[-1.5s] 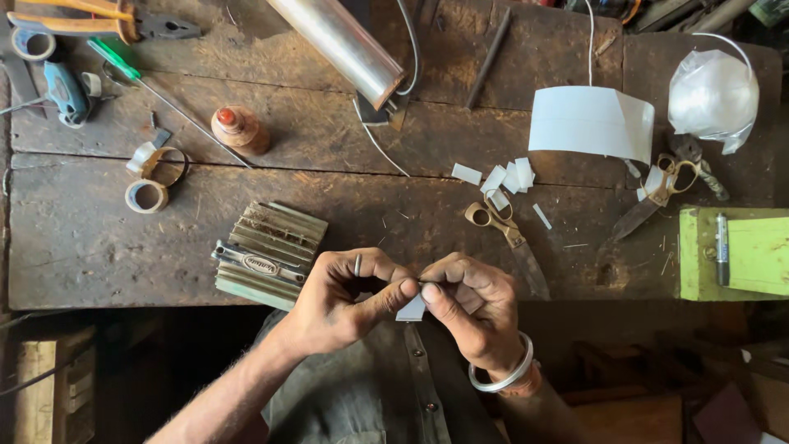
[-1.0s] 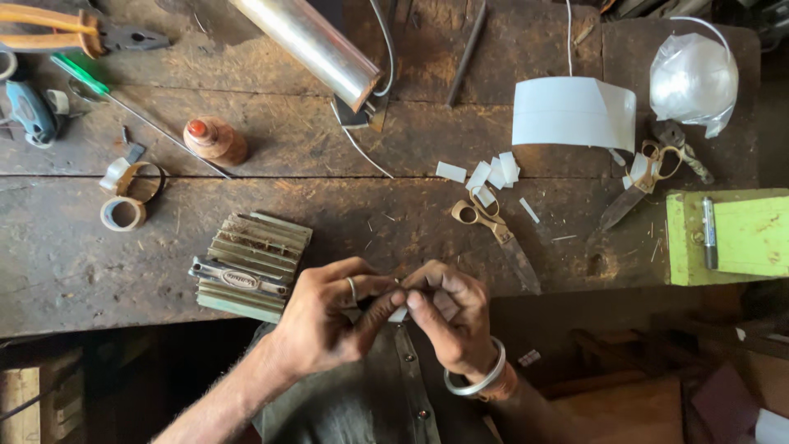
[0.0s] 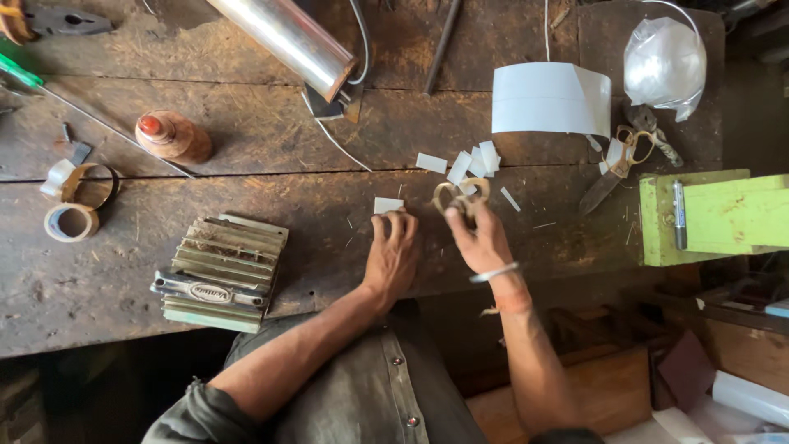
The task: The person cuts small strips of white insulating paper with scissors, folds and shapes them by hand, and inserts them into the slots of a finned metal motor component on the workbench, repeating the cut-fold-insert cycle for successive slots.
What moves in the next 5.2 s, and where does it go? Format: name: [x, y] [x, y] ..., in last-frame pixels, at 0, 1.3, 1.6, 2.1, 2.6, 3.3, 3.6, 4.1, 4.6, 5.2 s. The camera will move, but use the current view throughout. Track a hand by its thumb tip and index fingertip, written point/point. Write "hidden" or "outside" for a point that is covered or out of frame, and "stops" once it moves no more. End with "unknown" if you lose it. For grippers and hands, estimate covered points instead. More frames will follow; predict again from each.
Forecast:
brass-handled scissors: [466, 208] [441, 175] [451, 180] [430, 189] [419, 202] [452, 192] [468, 213] [469, 227] stops
white insulating paper strip: [388, 206] [403, 192] hidden hidden hidden hidden hidden [408, 297] [397, 358] [331, 363]
left hand: [420, 256]/[407, 220] [440, 263]/[413, 196] [444, 237]/[415, 179] [412, 243]/[408, 196] [403, 253]/[407, 205] [421, 191]/[420, 186] [419, 182]/[417, 171] [396, 296]/[391, 287] [386, 390]/[388, 370] [310, 399]/[316, 382]
right hand: [451, 210]/[457, 204] [433, 174]/[436, 164] [440, 179]/[448, 170] [419, 192]/[423, 178] [417, 201]/[421, 191] [449, 196]/[455, 168] [467, 222]/[473, 199] [406, 312]/[401, 283] [403, 371]/[387, 355] [337, 381]/[327, 359]

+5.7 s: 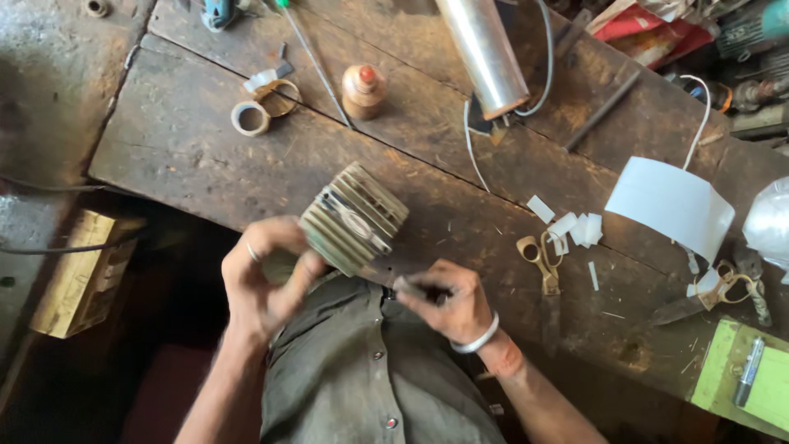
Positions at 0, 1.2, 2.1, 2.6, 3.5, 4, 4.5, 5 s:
finned metal motor housing: [354, 218] [357, 216] [366, 211] [370, 207] [368, 207] [358, 202] [359, 202] [362, 213]
white insulating paper strip: [402, 285] hidden hidden hidden hidden [375, 223] [377, 225] hidden
left hand: [322, 253]/[305, 237] [332, 174]/[337, 194] [343, 169]/[344, 191] [349, 164]/[349, 189] [344, 162]/[346, 187] [329, 154]/[338, 183] [333, 155]/[339, 185] [335, 171]/[338, 196]
right hand: [404, 298]/[405, 282] [378, 242]/[384, 233] [383, 243]/[382, 235] [382, 240]/[383, 224] [391, 239]/[395, 230] [381, 230]/[385, 220] [382, 229]/[387, 219] [386, 234]/[395, 223]

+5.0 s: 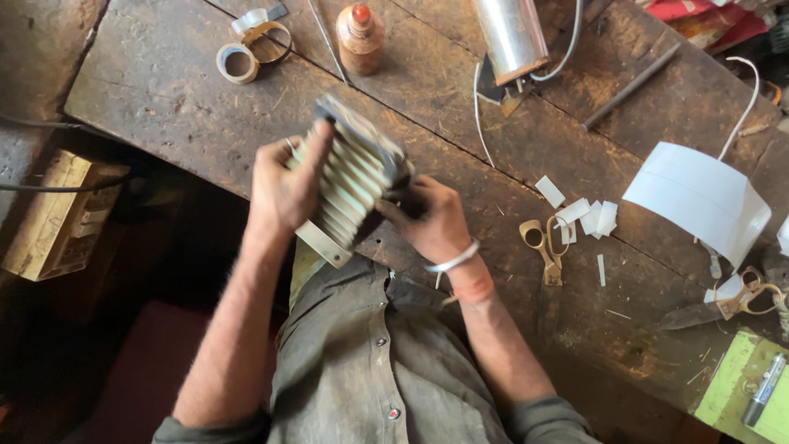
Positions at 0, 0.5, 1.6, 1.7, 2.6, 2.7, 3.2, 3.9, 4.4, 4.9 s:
finned metal motor housing: [353, 179] [427, 216] [520, 228] [522, 228] [403, 213] [349, 204] [311, 190] [317, 169] stops
white insulating paper strip: hidden hidden hidden hidden hidden hidden [567, 218] [583, 216] [425, 252] [425, 291]
left hand: [325, 129]/[330, 159] [395, 225]/[386, 229] [425, 222]/[425, 208] [437, 233]/[427, 220] [353, 209]/[359, 179] [319, 185]/[323, 170] [240, 178]/[245, 172] [242, 167]/[231, 149] [400, 264]/[404, 251] [411, 295]/[423, 293]
right hand: [380, 205]/[390, 195] [449, 233]/[463, 204] [502, 219]/[486, 214] [494, 217]/[481, 213] [405, 236]/[411, 213] [386, 226]/[388, 204] [555, 219]/[574, 203] [595, 228]/[602, 213] [451, 278]/[453, 261] [439, 294]/[433, 284]

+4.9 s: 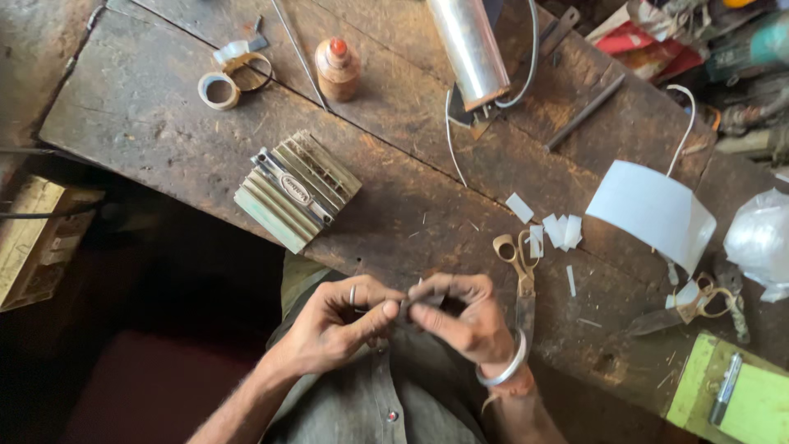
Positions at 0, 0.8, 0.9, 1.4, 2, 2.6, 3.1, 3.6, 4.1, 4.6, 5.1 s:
brass-handled scissors: [525, 281] [525, 281] [525, 281] [525, 281] [525, 281] [525, 281] [525, 281] [523, 271] [501, 222] [475, 226] [494, 202]
white insulating paper strip: [406, 307] [408, 297] [408, 295] [410, 288] [414, 319] [388, 343] [392, 318] [428, 209] [449, 202] stops
left hand: [392, 311]/[403, 308] [403, 352]/[418, 329] [404, 354]/[417, 330] [402, 309]/[396, 288] [402, 331]/[403, 323] [386, 325]/[387, 326] [388, 316]/[390, 307] [438, 242]/[436, 237] [463, 272]/[456, 216] [454, 271]/[457, 222] [470, 283]/[460, 209]
right hand: [419, 309]/[413, 299] [417, 342]/[424, 333] [417, 344]/[425, 336] [420, 302]/[422, 297] [414, 330]/[418, 316] [407, 319]/[400, 321] [407, 305]/[404, 303] [518, 276]/[531, 262] [482, 221]/[495, 207] [471, 231]/[468, 219] [486, 202]/[490, 192]

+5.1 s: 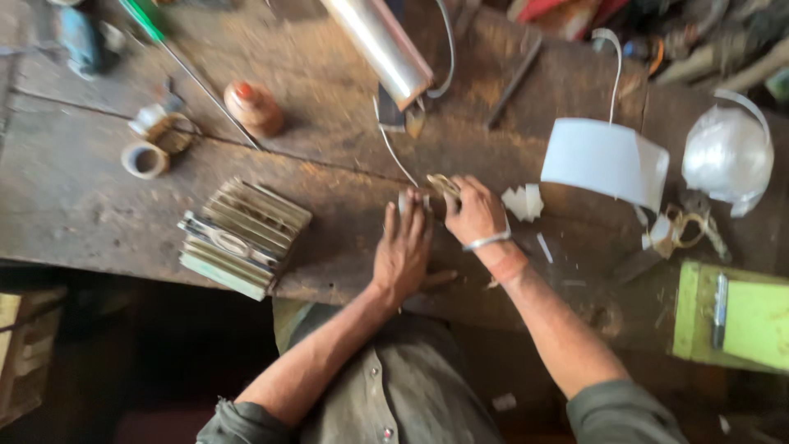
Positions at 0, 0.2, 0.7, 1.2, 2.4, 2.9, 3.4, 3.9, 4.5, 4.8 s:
brass-handled scissors: [450, 192] [457, 194] [449, 203] [429, 212] [472, 247] stops
white insulating paper strip: [413, 200] hidden hidden hidden hidden [384, 315] hidden hidden [384, 328] [391, 359]
left hand: [454, 274]/[426, 205] [463, 261]/[432, 203] [451, 263]/[431, 205] [447, 294]/[422, 223] [445, 228]/[440, 227] [367, 327]/[373, 324] [382, 343]/[379, 327] [385, 357]/[379, 341] [383, 373]/[362, 323] [386, 381]/[382, 354]
right hand: [448, 193]/[449, 181] [451, 192]/[454, 177] [441, 204]/[450, 187] [429, 214]/[431, 205] [458, 241]/[467, 212] [385, 318]/[379, 309] [395, 335]/[392, 322] [394, 347]/[399, 341] [401, 335]/[406, 322] [396, 362]/[395, 345]

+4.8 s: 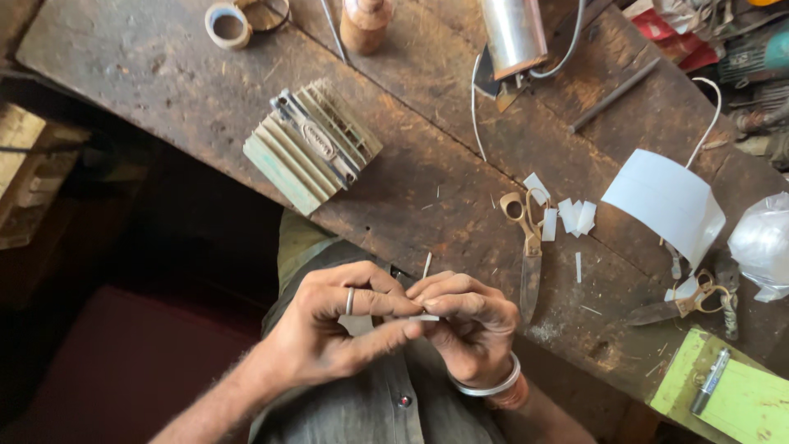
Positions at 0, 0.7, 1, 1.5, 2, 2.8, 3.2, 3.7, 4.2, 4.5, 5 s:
brass-handled scissors: [531, 243] [531, 243] [531, 243] [531, 243] [550, 236] [493, 208] [506, 188] [523, 208] [502, 192] [485, 195] [509, 184]
white insulating paper strip: [422, 318] [397, 324] [392, 325] [430, 242] [453, 188] [463, 187] [464, 186] hidden hidden hidden [479, 195]
left hand: [412, 338]/[417, 310] [397, 313]/[398, 312] [394, 305]/[392, 311] [421, 260]/[433, 248] [451, 232]/[446, 224] [473, 261]/[467, 206] [472, 260]/[467, 201] [486, 234]/[481, 188] [474, 268]/[469, 196] [467, 279]/[469, 201] [471, 224]/[476, 202]
right hand: [421, 323]/[431, 306] [419, 309]/[411, 306] [412, 304]/[406, 306] [479, 247]/[483, 239] [521, 236]/[518, 232] [489, 216]/[486, 201] [498, 197]/[498, 183] [506, 209]/[512, 204] [486, 194]/[494, 192] [480, 201]/[481, 193] [501, 188]/[507, 176]

